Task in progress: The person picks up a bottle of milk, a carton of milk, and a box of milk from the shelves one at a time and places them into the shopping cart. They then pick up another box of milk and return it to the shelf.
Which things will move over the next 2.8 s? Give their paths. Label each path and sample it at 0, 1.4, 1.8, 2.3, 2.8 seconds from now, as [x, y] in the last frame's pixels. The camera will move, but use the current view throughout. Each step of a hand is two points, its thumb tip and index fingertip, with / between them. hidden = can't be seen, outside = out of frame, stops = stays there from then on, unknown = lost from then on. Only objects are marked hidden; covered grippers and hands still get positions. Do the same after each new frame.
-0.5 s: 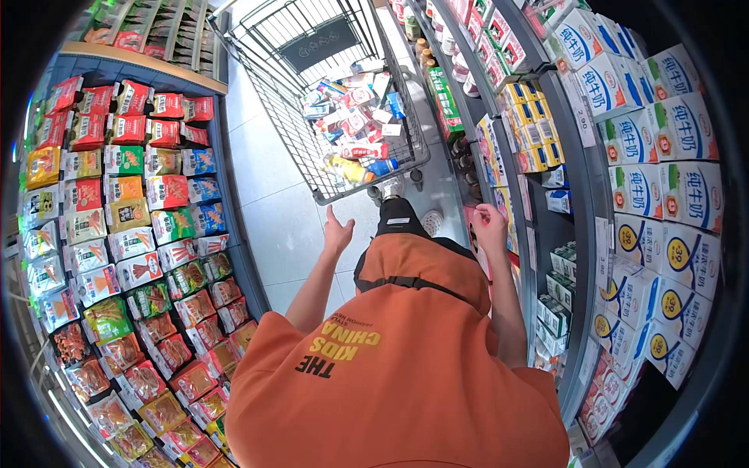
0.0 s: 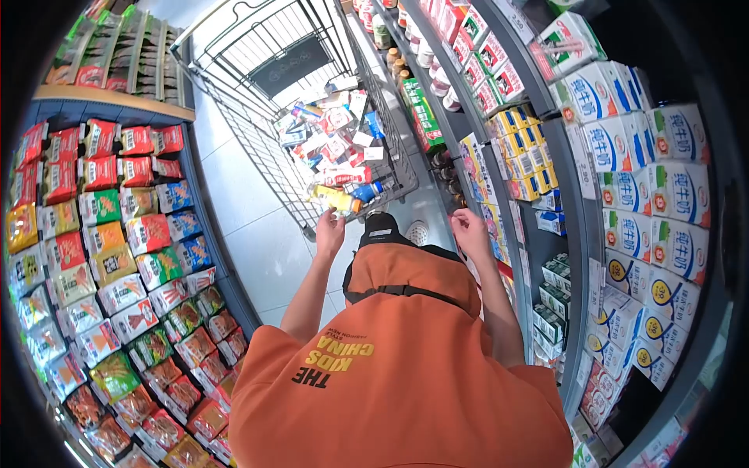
wire shopping cart with groceries: [314, 117] [280, 73] [266, 61] [257, 55] [249, 50]
left hand: [343, 218]/[333, 209] [286, 171]/[273, 162] [276, 151]/[261, 147] [277, 138]/[265, 141] [274, 116]/[254, 119]
right hand: [454, 219]/[455, 215] [355, 148]/[348, 124] [344, 124]/[336, 101] [339, 87]/[326, 72] [330, 61]/[318, 53]

